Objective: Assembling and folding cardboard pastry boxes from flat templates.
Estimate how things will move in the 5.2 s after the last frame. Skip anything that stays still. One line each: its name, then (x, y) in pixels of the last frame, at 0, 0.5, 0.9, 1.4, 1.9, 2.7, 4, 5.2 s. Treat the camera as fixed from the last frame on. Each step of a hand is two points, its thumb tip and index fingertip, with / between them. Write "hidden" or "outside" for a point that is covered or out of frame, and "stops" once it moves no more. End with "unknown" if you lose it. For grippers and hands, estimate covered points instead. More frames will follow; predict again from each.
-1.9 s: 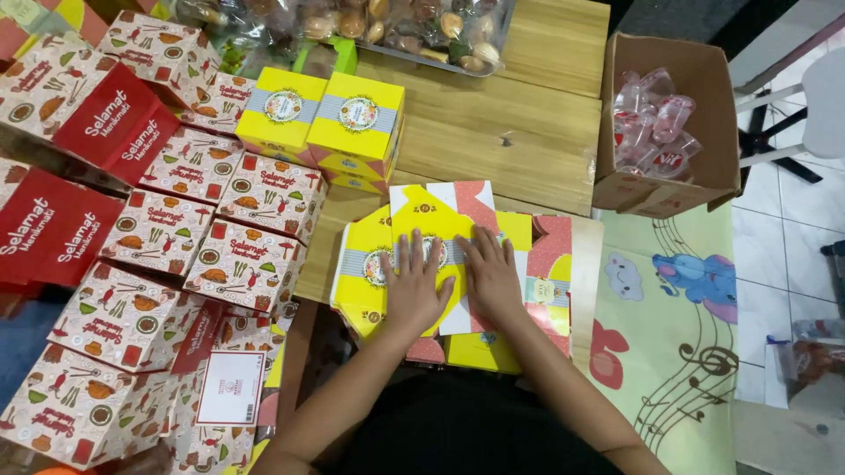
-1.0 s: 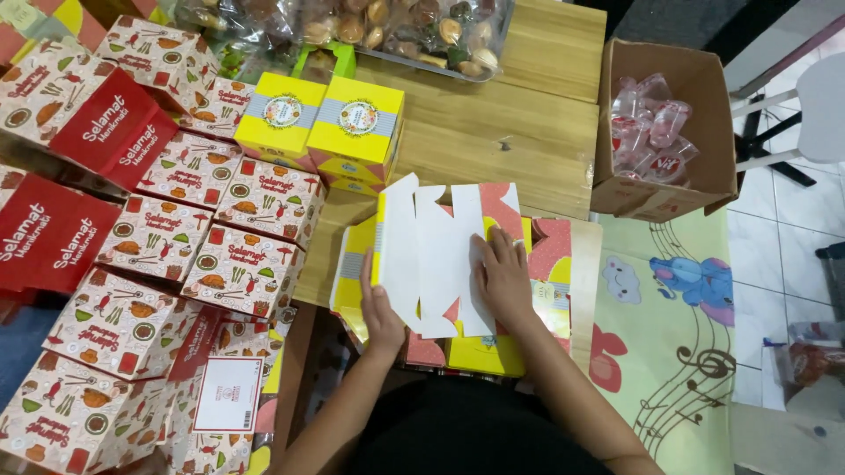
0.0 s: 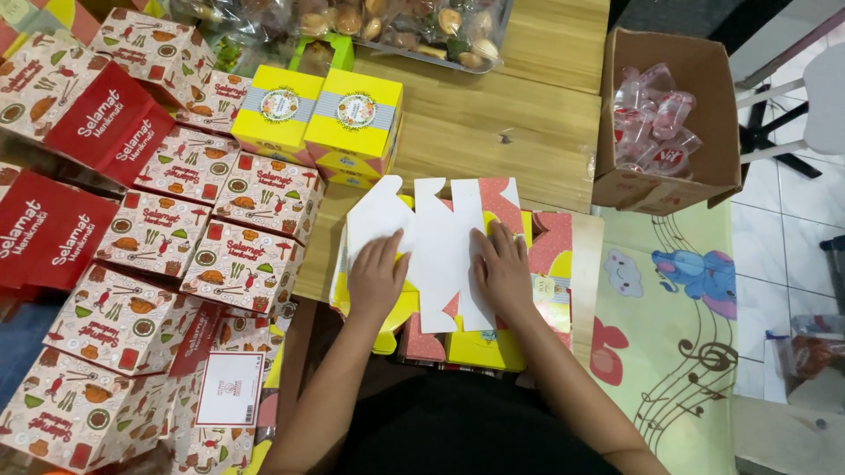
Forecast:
left hand: (408, 254)/(400, 233) (402, 216)/(371, 188) (405, 230)/(406, 213) (426, 231)/(408, 205) (430, 233)/(408, 204) (428, 232)/(408, 206) (427, 232)/(407, 206) (415, 231)/(410, 204)
right hand: (476, 258)/(472, 234) (477, 258)/(474, 233) (476, 257)/(473, 234) (434, 341)/(431, 270) (440, 337)/(434, 316) (440, 330)/(439, 313) (462, 306)/(443, 300) (429, 278)/(450, 232)

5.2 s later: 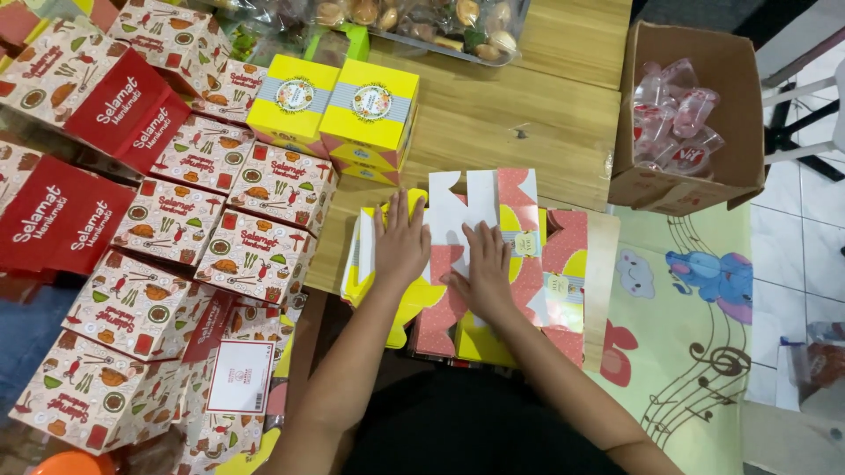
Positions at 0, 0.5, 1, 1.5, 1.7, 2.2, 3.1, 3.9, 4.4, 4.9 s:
yellow and pink cardboard pastry box: (454, 247) (457, 246) (456, 249) (455, 251) (452, 244) (415, 228) (409, 220) (410, 222) (404, 222) (403, 220)
left hand: (427, 226)/(423, 199) (445, 224)/(444, 219) (451, 232)/(457, 213) (418, 208)/(412, 181) (369, 234)/(345, 213) (287, 203)/(284, 187) (432, 302)/(445, 281) (482, 261)/(464, 224) stops
right hand: (440, 274)/(463, 228) (438, 275)/(471, 225) (444, 269)/(454, 236) (474, 279)/(466, 236) (500, 292)/(481, 255) (535, 281)/(514, 275) (497, 278)/(497, 267) (486, 260)/(479, 236) (516, 187)/(525, 163) (475, 247)/(477, 204)

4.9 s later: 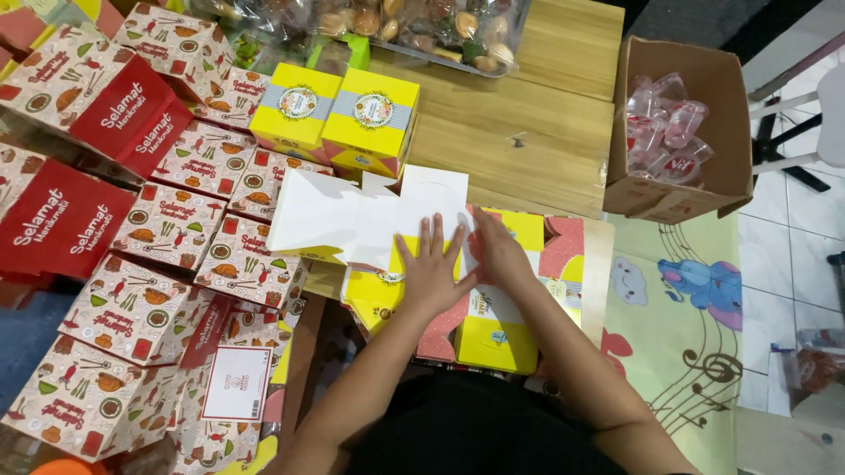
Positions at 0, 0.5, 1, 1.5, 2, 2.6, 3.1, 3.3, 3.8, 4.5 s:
yellow and pink cardboard pastry box: (403, 224) (400, 224) (399, 230) (394, 230) (393, 229) (400, 227) (416, 223) (416, 224) (411, 223) (420, 221)
left hand: (481, 271)/(463, 226) (479, 272)/(458, 222) (479, 273)/(448, 220) (481, 275)/(443, 226) (472, 265)/(452, 218) (419, 269)/(419, 245) (459, 262)/(448, 257) (451, 259)/(451, 259) (379, 288)/(399, 251) (444, 265)/(440, 263)
right hand: (473, 252)/(476, 209) (471, 218)/(480, 174) (451, 222)/(444, 210) (421, 219)/(409, 207) (476, 220)/(478, 189) (496, 281)/(494, 279) (494, 266)/(495, 265) (482, 269)/(480, 269) (476, 266)/(468, 259) (470, 267)/(470, 271)

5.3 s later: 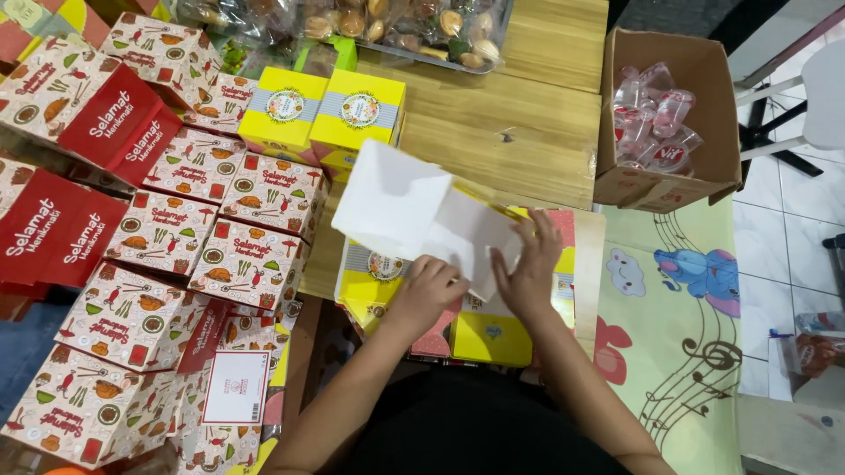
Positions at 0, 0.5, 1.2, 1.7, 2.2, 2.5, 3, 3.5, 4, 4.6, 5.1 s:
yellow and pink cardboard pastry box: (433, 222) (478, 214) (491, 215) (490, 212) (490, 211) (486, 211) (463, 234) (455, 229) (455, 229) (457, 222) (463, 248)
left hand: (461, 292)/(463, 289) (463, 273)/(476, 258) (438, 262)/(441, 264) (436, 259)/(443, 261) (449, 258)/(451, 260) (455, 267)/(449, 269) (432, 254)/(407, 222) (424, 238)/(405, 211) (421, 218)/(408, 208) (428, 190)/(401, 164) (406, 265)/(417, 229)
right hand: (493, 247)/(512, 224) (507, 268)/(517, 258) (477, 268)/(476, 256) (482, 255)/(485, 252) (468, 253)/(468, 252) (464, 262)/(465, 263) (504, 261)/(515, 228) (489, 246)/(502, 207) (487, 234)/(500, 207) (498, 203)/(528, 155) (511, 264)/(498, 230)

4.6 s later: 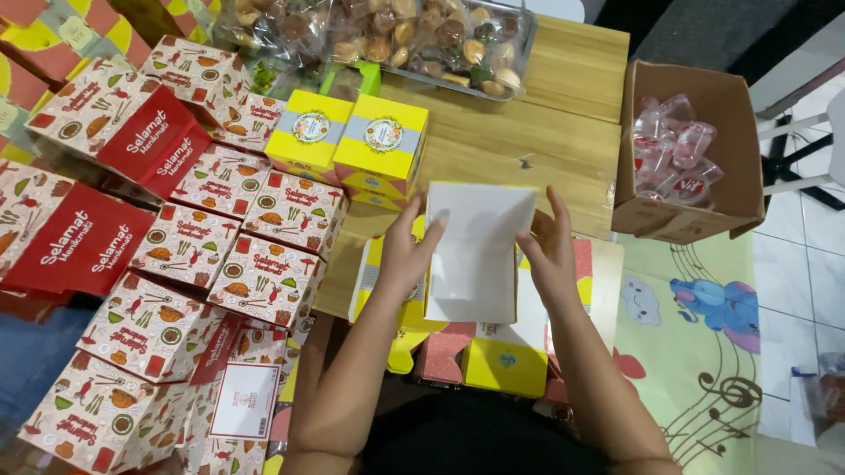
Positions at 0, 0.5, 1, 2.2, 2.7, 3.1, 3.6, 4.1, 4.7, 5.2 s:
yellow and pink cardboard pastry box: (475, 251) (481, 277) (478, 278) (489, 271) (487, 274) (484, 270) (477, 274) stops
left hand: (449, 220)/(422, 192) (423, 290)/(436, 255) (425, 297)/(435, 253) (432, 287)/(448, 248) (450, 296)/(449, 246) (437, 285)/(443, 240) (448, 291)/(440, 244) (436, 290)/(436, 246) (449, 296)/(439, 249) (436, 291)/(430, 241)
right hand: (517, 234)/(549, 188) (528, 295)/(517, 261) (519, 301)/(517, 263) (543, 272)/(534, 240) (521, 301)/(526, 258) (528, 282)/(532, 241) (498, 310)/(520, 255) (501, 307)/(515, 251) (499, 305)/(515, 252) (505, 294)/(521, 248)

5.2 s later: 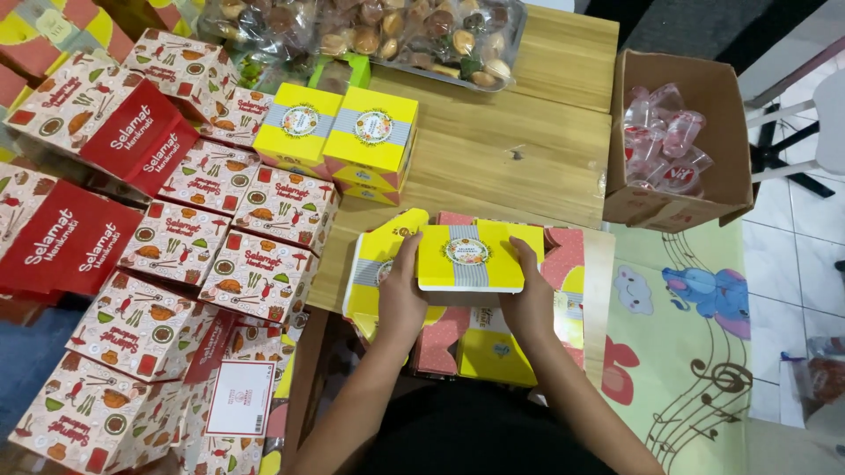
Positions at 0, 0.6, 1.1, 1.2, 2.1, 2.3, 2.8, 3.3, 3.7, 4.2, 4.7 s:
yellow and pink cardboard pastry box: (469, 263) (468, 263) (458, 261) (458, 263) (450, 264) (455, 270) (452, 262) (455, 262) (456, 251) stops
left hand: (429, 282)/(422, 232) (439, 313)/(433, 328) (479, 287)/(472, 296) (475, 287)/(472, 297) (464, 318)/(475, 304) (415, 313)/(406, 298) (404, 281)/(395, 236) (434, 297)/(411, 242) (417, 283)/(416, 233) (416, 291)/(411, 235) (416, 297)/(417, 285)
right hand: (497, 284)/(512, 238) (509, 275)/(509, 239) (503, 271)/(497, 236) (503, 272)/(496, 236) (477, 298)/(488, 242) (492, 285)/(498, 236) (493, 285)/(495, 236) (491, 283)/(493, 231) (497, 272)/(495, 230) (489, 283)/(485, 239) (498, 288)/(497, 279)

